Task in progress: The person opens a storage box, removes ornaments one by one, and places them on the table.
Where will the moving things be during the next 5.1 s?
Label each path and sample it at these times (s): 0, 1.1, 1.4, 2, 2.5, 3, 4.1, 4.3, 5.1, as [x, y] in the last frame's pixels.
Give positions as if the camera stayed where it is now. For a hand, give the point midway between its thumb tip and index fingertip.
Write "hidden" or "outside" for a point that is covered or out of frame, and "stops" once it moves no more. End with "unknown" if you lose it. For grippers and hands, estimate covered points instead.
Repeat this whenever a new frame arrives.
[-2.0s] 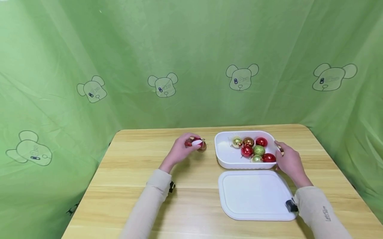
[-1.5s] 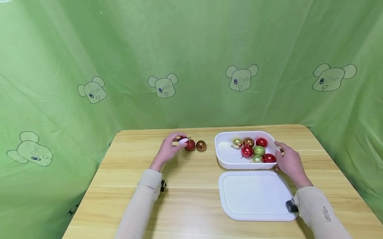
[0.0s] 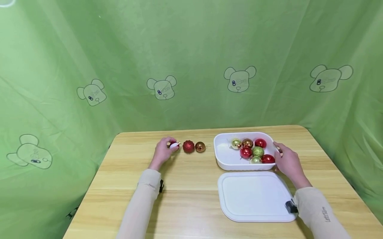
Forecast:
left hand: [187, 144] [189, 144] [189, 144] [188, 142] [187, 140] [202, 137] [256, 153] [262, 154] [266, 158]

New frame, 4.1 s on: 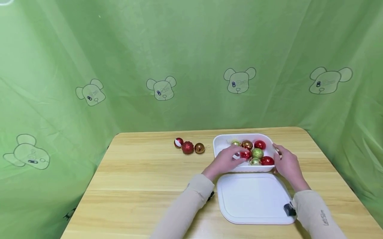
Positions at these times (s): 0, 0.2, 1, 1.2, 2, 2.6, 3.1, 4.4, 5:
shiny pale gold ball ornament: [256, 162] [256, 162] [256, 162] [255, 162] [250, 158] [248, 154] [239, 150] [197, 144] [183, 142]
left hand: [255, 154] [262, 156] [265, 160] [265, 160] [264, 159] [262, 154] [251, 150] [209, 142] [195, 139]

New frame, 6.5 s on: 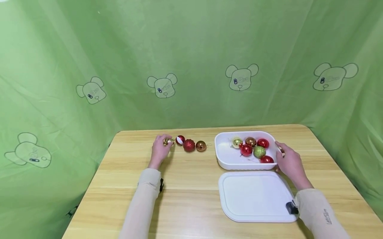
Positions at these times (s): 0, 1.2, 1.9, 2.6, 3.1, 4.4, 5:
left hand: [182, 139] [181, 140] [201, 138] [229, 141] [254, 145] [257, 155] [259, 153]

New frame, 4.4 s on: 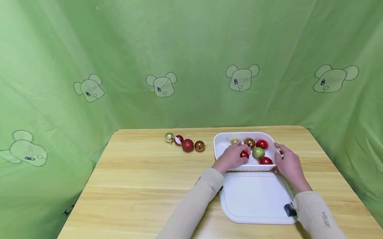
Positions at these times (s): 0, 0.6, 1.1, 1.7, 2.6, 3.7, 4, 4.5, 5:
shiny red ball ornament: [244, 153] [245, 154] [245, 149] [245, 146] [223, 144] [174, 142] [165, 141] [158, 141] [159, 140]
left hand: [256, 156] [258, 154] [259, 149] [259, 146] [236, 143] [187, 139] [177, 140] [171, 139] [172, 138]

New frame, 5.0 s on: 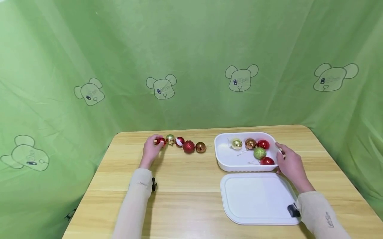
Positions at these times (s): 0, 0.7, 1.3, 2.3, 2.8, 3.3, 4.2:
left hand: [173, 140] [172, 140] [170, 137] [217, 135] [240, 139] [250, 143] [250, 148]

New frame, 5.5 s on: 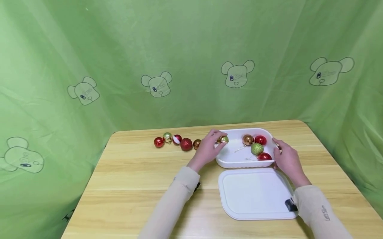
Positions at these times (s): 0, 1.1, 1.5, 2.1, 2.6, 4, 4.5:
shiny pale gold ball ornament: [223, 140] [204, 144] [201, 148] [201, 154] stops
left hand: [235, 138] [216, 142] [212, 147] [212, 151] [212, 151] [218, 146] [244, 147]

